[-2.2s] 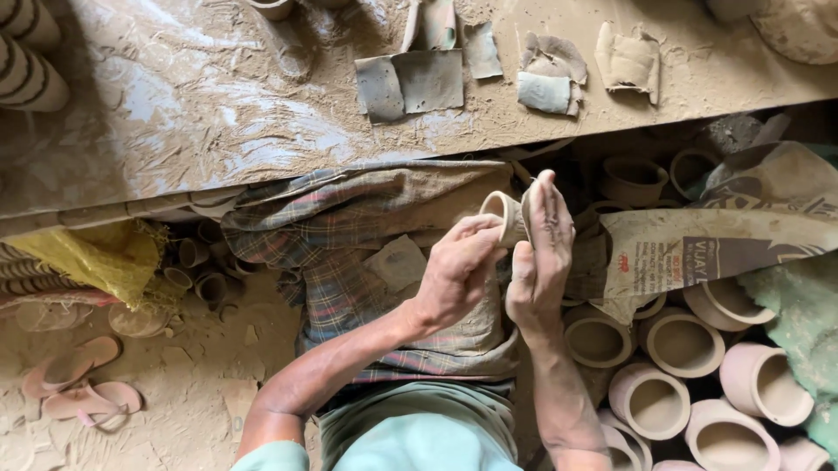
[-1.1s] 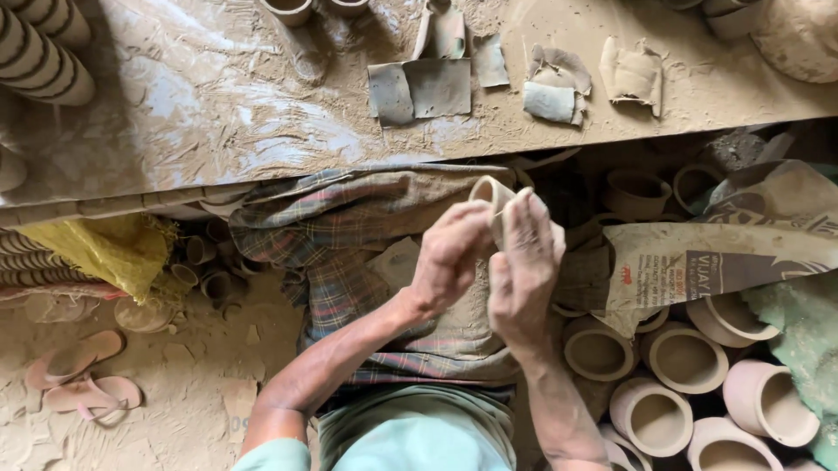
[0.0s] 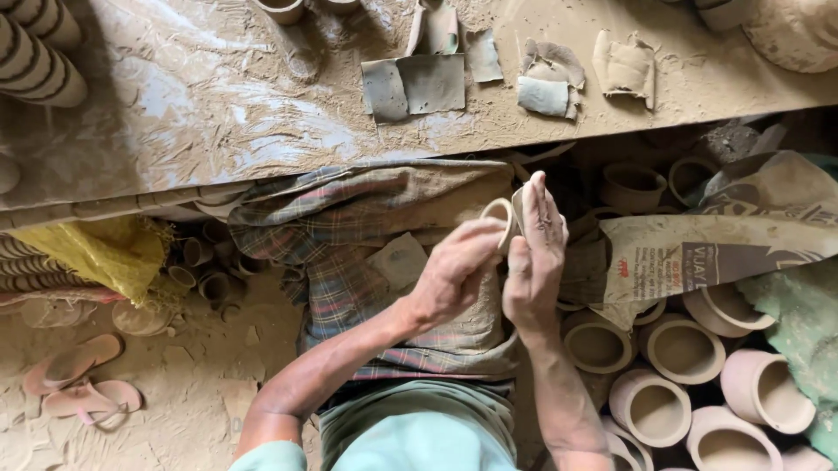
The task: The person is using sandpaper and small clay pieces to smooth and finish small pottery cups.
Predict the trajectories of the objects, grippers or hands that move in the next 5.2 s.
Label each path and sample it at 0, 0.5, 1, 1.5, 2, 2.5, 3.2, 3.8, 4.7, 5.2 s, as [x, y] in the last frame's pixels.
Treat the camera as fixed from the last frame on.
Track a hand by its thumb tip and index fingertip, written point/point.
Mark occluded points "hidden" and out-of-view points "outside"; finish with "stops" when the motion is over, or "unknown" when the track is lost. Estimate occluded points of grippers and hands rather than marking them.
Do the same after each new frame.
small ribbed clay cup: [501, 222] [495, 229] [497, 215] [516, 240] [493, 219] [496, 224] [490, 213] [492, 219] [492, 215] [494, 222]
large purple sandpaper sheet: [519, 216] [504, 250] [513, 245] [527, 249] [535, 258] [511, 238] [518, 245] [515, 220] stops
left hand: [493, 259]/[509, 240] [486, 254]/[501, 227] [489, 246]/[501, 225] [508, 275]/[516, 262] [481, 248]/[493, 227] [486, 257]/[497, 243] [482, 239]/[491, 220] [488, 247]/[490, 232] [489, 248]/[492, 238] [487, 242]/[494, 239]
right hand: [523, 240]/[530, 187] [525, 244]/[518, 192] [497, 277]/[522, 230] [540, 246]/[547, 192] [544, 277]/[560, 216] [512, 263]/[525, 208] [503, 277]/[523, 234] [512, 245]/[524, 193] [508, 244]/[514, 190] [514, 240]/[522, 189]

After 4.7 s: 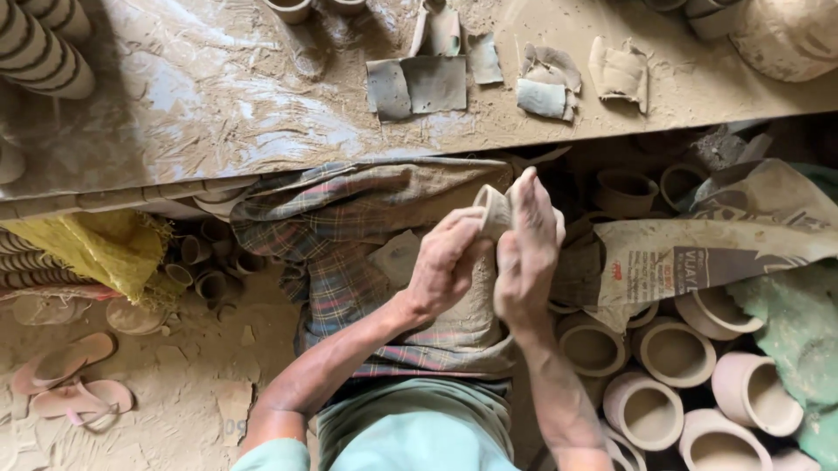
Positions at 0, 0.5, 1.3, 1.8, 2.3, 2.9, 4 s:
small ribbed clay cup: [494, 212] [496, 219] [479, 202] [480, 199] [494, 226] [478, 218] [498, 206]
large purple sandpaper sheet: [512, 216] [514, 218] [524, 249] [499, 222] [512, 218] [520, 241] [519, 240]
left hand: [491, 245]/[494, 234] [488, 238]/[496, 236] [464, 217]/[484, 199] [478, 237]/[491, 217] [488, 258]/[508, 243] [452, 220]/[481, 209] [496, 242]/[519, 229]
right hand: [510, 239]/[516, 187] [516, 236]/[523, 186] [540, 250]/[540, 196] [506, 234]/[514, 178] [519, 225]/[523, 168] [561, 229]/[539, 185] [566, 214]/[536, 176]

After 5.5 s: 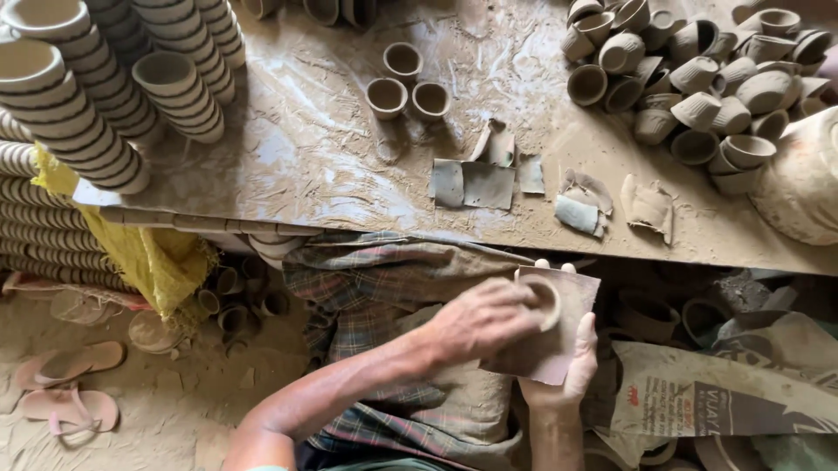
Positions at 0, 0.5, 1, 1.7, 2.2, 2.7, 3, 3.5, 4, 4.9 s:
small ribbed clay cup: [536, 304] [533, 313] [538, 307] [540, 286] [531, 283] [532, 303] [525, 301] [543, 287] [505, 272] [547, 292]
large purple sandpaper sheet: [546, 327] [548, 317] [548, 317] [543, 317] [536, 315] [535, 313] [544, 312] [534, 311] [559, 307] [536, 314]
left hand: [518, 342]/[546, 328] [521, 345]/[546, 326] [519, 317]/[544, 307] [528, 322]/[548, 297] [523, 315]/[548, 308] [521, 331]/[547, 323] [512, 321]/[541, 320] [526, 311]/[548, 293] [489, 260]/[512, 261] [528, 308]/[550, 289]
right hand: [592, 312]/[563, 268] [591, 309]/[549, 277] [590, 303]/[544, 279] [598, 308]/[556, 276] [590, 301]/[543, 280] [590, 291]/[558, 250] [600, 290]/[560, 252] [590, 291]/[554, 257] [613, 295]/[590, 252] [591, 300]/[550, 280]

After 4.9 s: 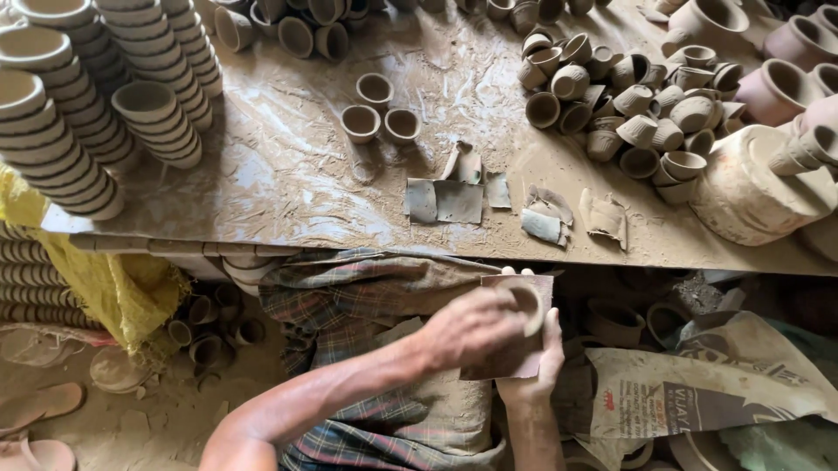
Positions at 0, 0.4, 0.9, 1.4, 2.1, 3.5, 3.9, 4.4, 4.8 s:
small ribbed clay cup: [520, 307] [514, 306] [498, 304] [494, 288] [528, 316] [518, 319] [528, 309] [515, 335] [496, 308]
large purple sandpaper sheet: [512, 330] [520, 328] [537, 327] [530, 325] [524, 335] [524, 325] [519, 331] [543, 328] [539, 332]
left hand: [503, 324]/[522, 305] [506, 338]/[523, 329] [489, 316]/[504, 315] [476, 284]/[497, 282] [513, 337]/[531, 320] [501, 340]/[522, 322] [513, 344]/[539, 329] [496, 357]/[506, 352] [477, 295]/[497, 299]
right hand: [560, 313]/[522, 297] [567, 310]/[520, 288] [577, 314]/[551, 278] [575, 310]/[546, 272] [568, 317]/[532, 291] [572, 316]/[531, 284] [566, 317]/[528, 300] [586, 320]/[561, 280] [587, 325]/[566, 281]

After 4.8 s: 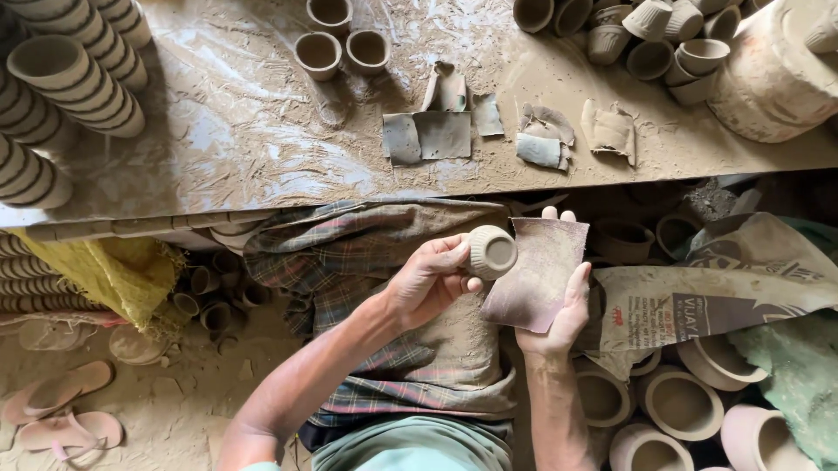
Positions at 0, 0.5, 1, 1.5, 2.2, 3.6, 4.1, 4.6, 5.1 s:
large purple sandpaper sheet: [538, 273] [535, 269] [533, 269] [527, 238] [515, 260] [515, 263] [519, 243] [508, 230] [517, 264]
left hand: [467, 241]/[490, 243] [476, 273]/[494, 257] [460, 253]/[481, 242] [494, 276]/[506, 256] [487, 275]/[498, 267] [482, 270]/[501, 266] [491, 265]/[502, 259] [494, 277]/[500, 268] [472, 260]/[494, 256]
right hand: [590, 261]/[567, 215] [589, 263]/[564, 217] [579, 274]/[561, 224] [512, 283]/[544, 224] [552, 264]/[530, 217] [561, 263]/[537, 217] [500, 279]/[528, 230] [521, 259]/[525, 210] [569, 258]/[540, 223]

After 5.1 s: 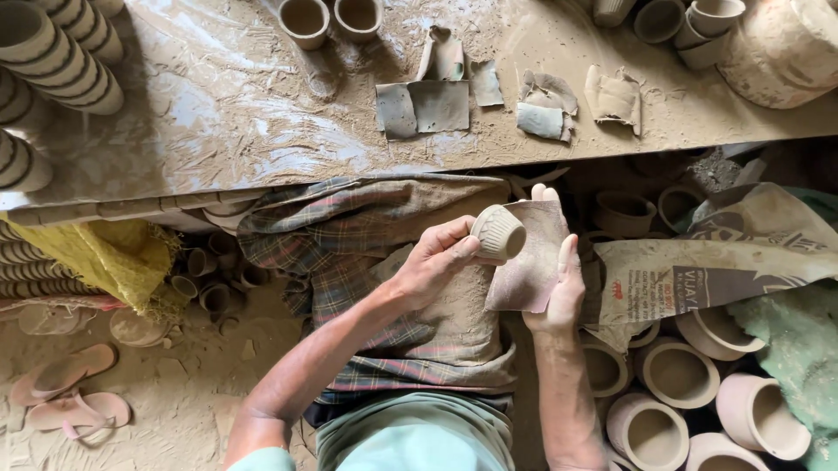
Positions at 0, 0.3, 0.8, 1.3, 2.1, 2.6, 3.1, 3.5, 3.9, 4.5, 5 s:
small ribbed clay cup: [498, 233] [506, 227] [493, 215] [480, 240] [488, 252] [416, 210] [399, 210] [402, 213] [395, 218] [395, 214] [413, 213]
large purple sandpaper sheet: [529, 256] [529, 263] [551, 256] [549, 258] [538, 232] [494, 282] [456, 294] [442, 272] stops
small blue-grey sandpaper piece: [540, 120] [540, 120] [540, 120] [540, 120] [540, 120] [540, 120] [540, 120] [540, 120] [537, 104] [525, 148] [411, 200]
left hand: [474, 240]/[496, 236] [488, 247]/[502, 230] [483, 240]/[499, 230] [453, 225]/[482, 227] [483, 284]/[471, 218] [388, 216]/[410, 182] [374, 218]/[395, 181] [375, 220]/[401, 183] [369, 223]/[391, 195] [371, 194]/[414, 200] [391, 189]/[424, 197]
right hand: [575, 237]/[545, 200] [571, 244]/[549, 197] [599, 239]/[569, 199] [605, 253]/[574, 210] [600, 256]/[569, 214] [538, 295]/[512, 268] [488, 302]/[487, 278] [538, 165]/[551, 142] [532, 124]/[563, 101] [529, 153]/[547, 157] [437, 227]/[422, 211]

